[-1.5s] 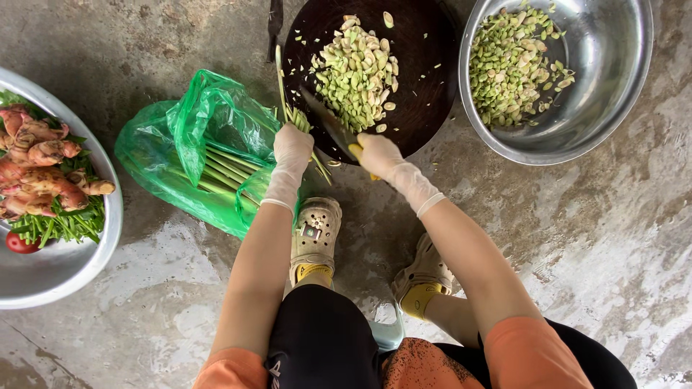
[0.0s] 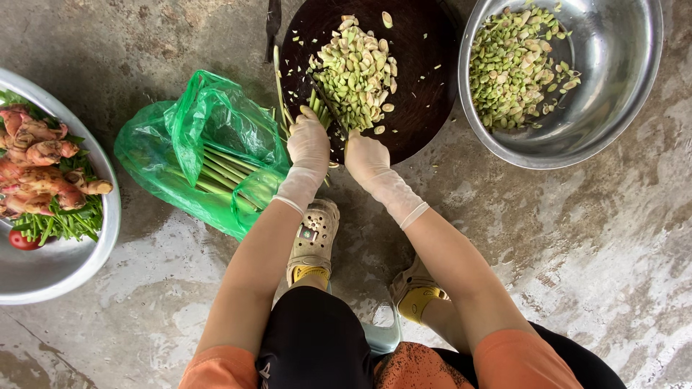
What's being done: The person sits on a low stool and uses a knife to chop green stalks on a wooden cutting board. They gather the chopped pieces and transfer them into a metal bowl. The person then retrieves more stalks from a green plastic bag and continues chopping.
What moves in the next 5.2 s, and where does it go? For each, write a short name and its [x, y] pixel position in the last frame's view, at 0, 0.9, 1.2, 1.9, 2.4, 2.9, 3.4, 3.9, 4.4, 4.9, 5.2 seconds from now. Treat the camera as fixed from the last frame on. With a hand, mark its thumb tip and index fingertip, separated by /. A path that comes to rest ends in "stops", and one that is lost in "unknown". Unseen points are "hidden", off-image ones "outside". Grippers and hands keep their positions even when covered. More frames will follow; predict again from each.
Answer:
knife with yellow handle: [332, 110] [319, 104] [313, 90] [316, 103] [323, 98] [324, 102] [326, 112] [319, 100] [316, 96] [328, 118] [322, 110]
left hand: [312, 132]/[298, 103] [312, 133]/[303, 104] [312, 125]/[303, 107] [313, 132]/[302, 111] [313, 118]/[307, 103] [314, 131]/[302, 111] [316, 122]/[309, 113] [315, 130]/[310, 120] stops
right hand: [355, 145]/[357, 139] [344, 139]/[346, 130] [340, 133]/[341, 122] [341, 140]/[344, 134] [352, 137]/[352, 133] [349, 133]/[351, 130] [346, 139]/[351, 135] [345, 138]/[347, 129] [341, 134]/[342, 127] [354, 145]/[356, 141] [349, 141]/[350, 136]

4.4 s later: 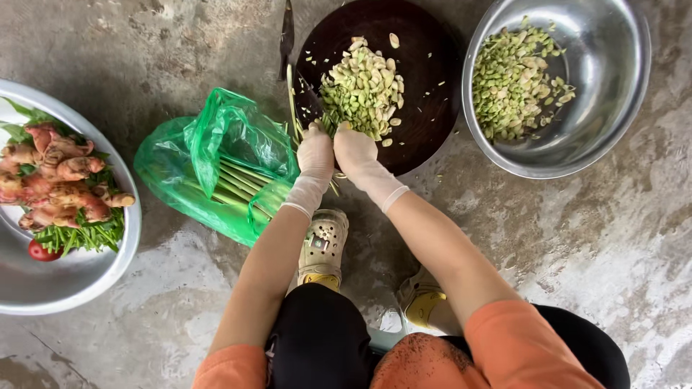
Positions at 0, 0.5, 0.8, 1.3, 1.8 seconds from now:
knife with yellow handle: [321, 109] [333, 129] [327, 121] [324, 115] [336, 124]
right hand: [345, 144]/[346, 138] [358, 154]/[359, 150] [353, 150]/[354, 145] [350, 143]/[350, 138] [360, 151]/[362, 147]

